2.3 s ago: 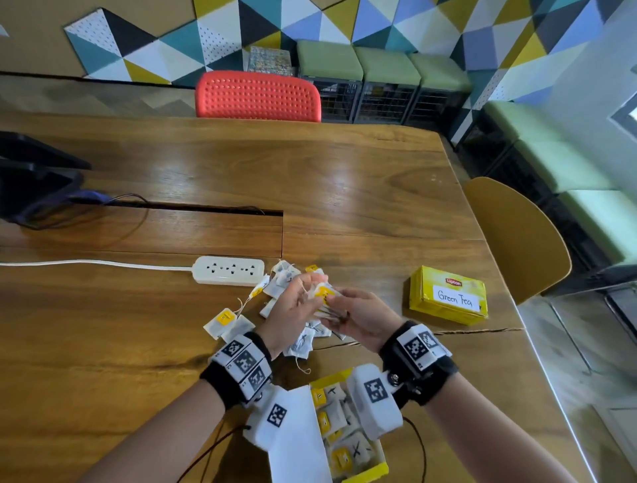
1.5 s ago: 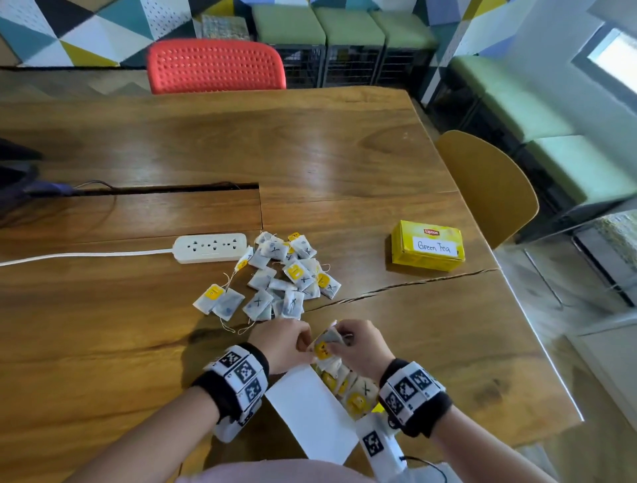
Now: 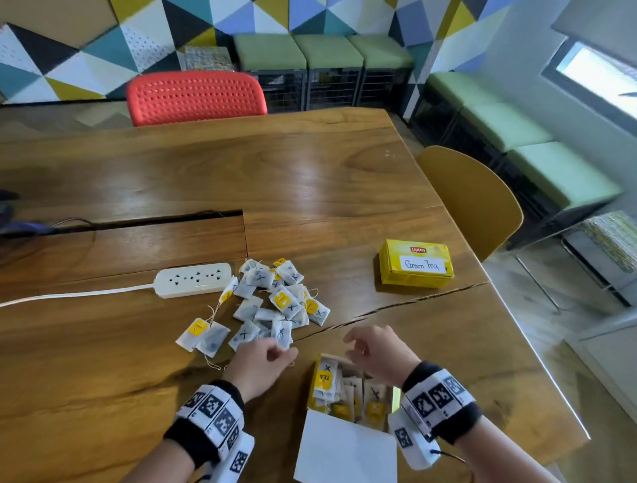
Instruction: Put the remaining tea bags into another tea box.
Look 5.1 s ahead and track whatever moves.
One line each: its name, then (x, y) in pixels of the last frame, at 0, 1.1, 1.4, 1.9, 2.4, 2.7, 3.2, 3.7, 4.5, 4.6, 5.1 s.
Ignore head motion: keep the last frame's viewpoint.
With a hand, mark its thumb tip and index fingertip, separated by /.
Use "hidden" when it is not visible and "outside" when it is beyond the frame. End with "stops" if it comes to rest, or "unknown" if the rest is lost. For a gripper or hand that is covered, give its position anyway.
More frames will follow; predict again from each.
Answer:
bunch of yellow-tagged tea bags: hidden (289, 292) (279, 287) (259, 286) (237, 287) (243, 278) (263, 279) (253, 267) (261, 268) (263, 265) (258, 265)
left hand: (297, 349)/(287, 360) (291, 293)/(280, 292) (290, 285)/(291, 285) (260, 277)/(278, 277) (239, 267)/(250, 272) (242, 260)/(254, 261) (259, 252)/(263, 253) (261, 256)/(260, 239) (262, 260)/(272, 255) (251, 246)/(269, 246) (260, 247)/(268, 242)
right hand: (349, 348)/(343, 341) (315, 299)/(322, 296) (304, 287)/(301, 284) (292, 282)/(292, 277) (286, 267)/(287, 261) (300, 243)/(306, 245) (280, 242)/(277, 243) (269, 277)/(266, 276) (275, 250)/(275, 249) (271, 252)/(273, 251) (264, 257)/(273, 253)

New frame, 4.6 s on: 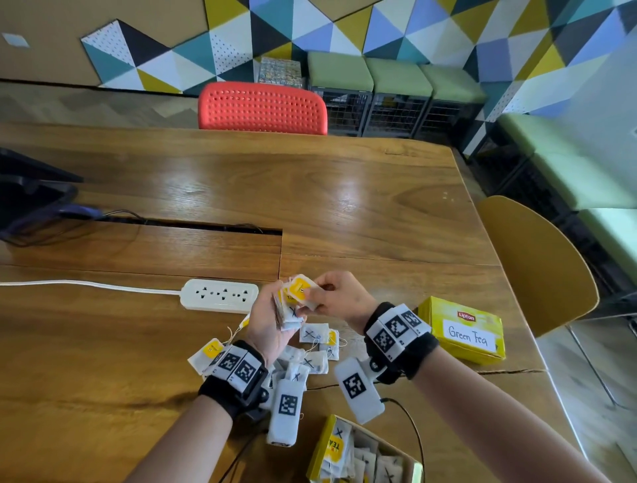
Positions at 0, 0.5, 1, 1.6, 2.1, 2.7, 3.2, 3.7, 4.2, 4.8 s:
open yellow tea box: (363, 458) (363, 458) (363, 458) (363, 458) (363, 458) outside stops
bunch of yellow-tagged tea bags: (293, 302) (287, 301) (313, 318) (376, 445) (363, 477) outside outside outside stops
left hand: (285, 281)/(303, 283) (294, 283)/(303, 278) (314, 297)/(324, 295) (364, 406)/(360, 401) (348, 456)/(341, 441) outside/(340, 459) (335, 454)/(337, 439) (204, 432)/(209, 412) (206, 446)/(211, 423) (285, 405)/(282, 368)
right hand: (305, 291)/(307, 290) (296, 297)/(306, 293) (318, 321)/(306, 335) (378, 450)/(381, 455) (370, 475)/outside outside/(358, 476) (348, 462)/(347, 460) (296, 388)/(292, 341) (291, 371)/(283, 361) (292, 354)/(286, 359)

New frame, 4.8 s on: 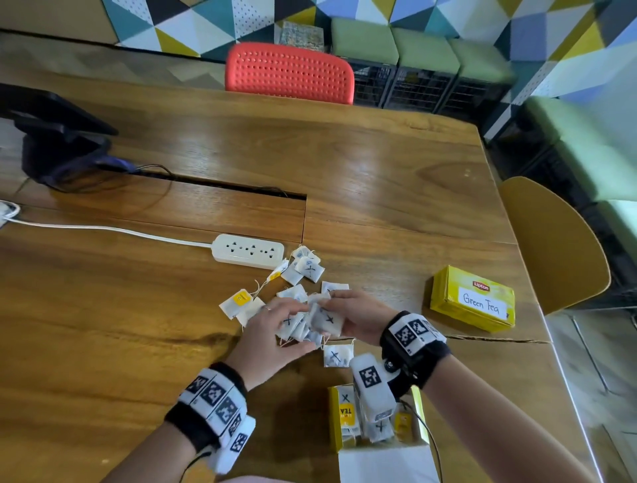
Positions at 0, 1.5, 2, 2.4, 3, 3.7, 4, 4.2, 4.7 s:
large bunch of tea bags: (314, 321) (309, 299) (298, 298) (299, 311) (287, 314) (298, 308) (284, 298) (276, 301) (260, 302)
left hand: (314, 344)/(312, 313) (315, 304)/(317, 295) (306, 318)/(317, 282) (312, 290)/(316, 292) (298, 293)/(302, 291) (292, 279)/(310, 288) (285, 280)/(292, 281) (282, 283)/(284, 282) (266, 281)/(259, 280)
right hand: (320, 302)/(314, 307) (341, 292)/(335, 280) (340, 285)/(340, 284) (338, 280)/(334, 273) (333, 295)/(338, 286) (313, 284)/(311, 287) (324, 297)/(315, 296) (299, 317)/(313, 305) (295, 313)/(311, 306)

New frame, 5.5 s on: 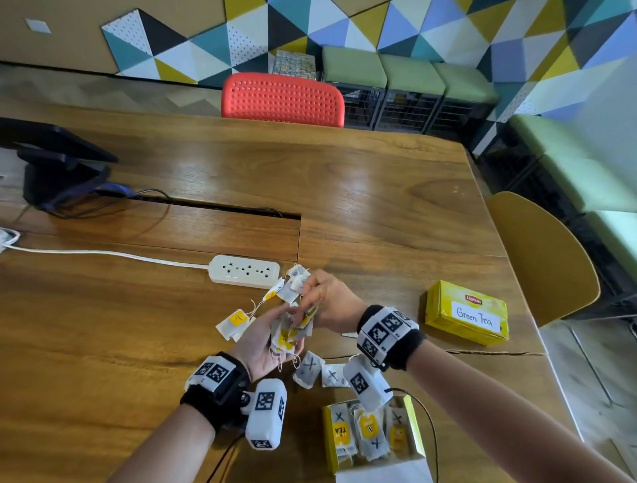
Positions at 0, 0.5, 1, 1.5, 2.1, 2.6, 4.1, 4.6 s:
open yellow tea box: (373, 435) (373, 435) (373, 435) (373, 435) (373, 435) (373, 435) (373, 452) (379, 444)
large bunch of tea bags: (292, 329) (300, 312) (298, 317) (295, 327) (305, 341) (357, 338) (402, 431) (403, 428)
left hand: (294, 303)/(307, 315) (297, 304)/(295, 299) (284, 288)/(303, 300) (293, 292)/(319, 308) (327, 373)/(319, 325) (364, 371)/(360, 331) (394, 436)/(413, 414) (382, 449)/(391, 436)
right hand: (299, 327)/(293, 315) (310, 289)/(314, 293) (317, 302)/(312, 295) (305, 311)/(300, 291) (309, 344)/(302, 319) (359, 349)/(367, 334) (431, 422)/(420, 413) (430, 411)/(420, 402)

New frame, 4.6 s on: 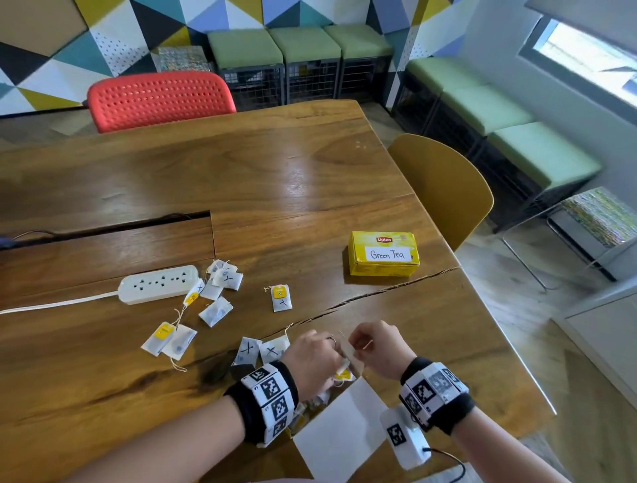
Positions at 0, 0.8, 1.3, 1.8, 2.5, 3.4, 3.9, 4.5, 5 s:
open yellow tea box: (320, 394) (316, 390) (315, 390) (313, 393) (297, 374) stops
stack of tea bags with strings: hidden (219, 281) (219, 281) (219, 281) (219, 281) (194, 301) (197, 298) (185, 304) (192, 306)
left hand: (324, 397)/(328, 384) (306, 346)/(311, 331) (284, 381)/(286, 366) (276, 380)/(278, 367) (166, 432)/(164, 406) (198, 326)/(170, 295) (176, 296)/(190, 287) (170, 290)/(191, 283) (172, 284)/(200, 281)
right hand: (359, 349)/(350, 345) (346, 350)/(341, 350) (325, 369)/(315, 365) (302, 374)/(294, 365) (226, 276)/(232, 263) (193, 300)/(203, 300) (207, 285)/(207, 289) (194, 310)/(194, 295) (203, 287)/(205, 283)

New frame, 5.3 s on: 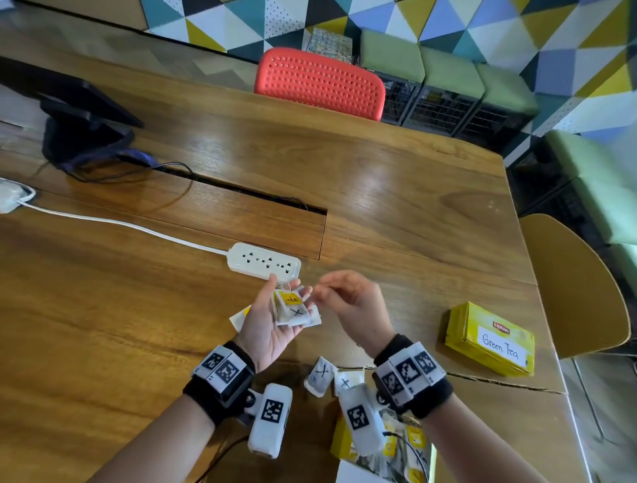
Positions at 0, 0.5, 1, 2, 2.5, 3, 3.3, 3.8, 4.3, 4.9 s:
stack of tea bags with strings: (291, 308) (255, 316) (260, 319) (279, 326) (265, 325) (294, 328) (263, 330) (262, 334) (263, 326) (389, 367)
tea bag with yellow tag: hidden (301, 317) (316, 317) (303, 301) (308, 295) (297, 321) hidden hidden hidden hidden
left hand: (279, 275)/(302, 282) (250, 288)/(261, 290) (256, 291)/(269, 292) (299, 305)/(296, 303) (285, 302)/(280, 299) (288, 290)/(315, 308) (281, 319)/(287, 301) (270, 303)/(272, 313) (275, 296)/(279, 301) (397, 354)/(410, 343)
right hand: (319, 291)/(320, 285) (301, 333)/(287, 294) (325, 317)/(318, 296) (319, 295)/(300, 297) (311, 296)/(313, 290) (295, 300)/(296, 297) (321, 296)/(312, 288) (299, 297)/(310, 298) (273, 323)/(269, 313) (403, 366)/(379, 368)

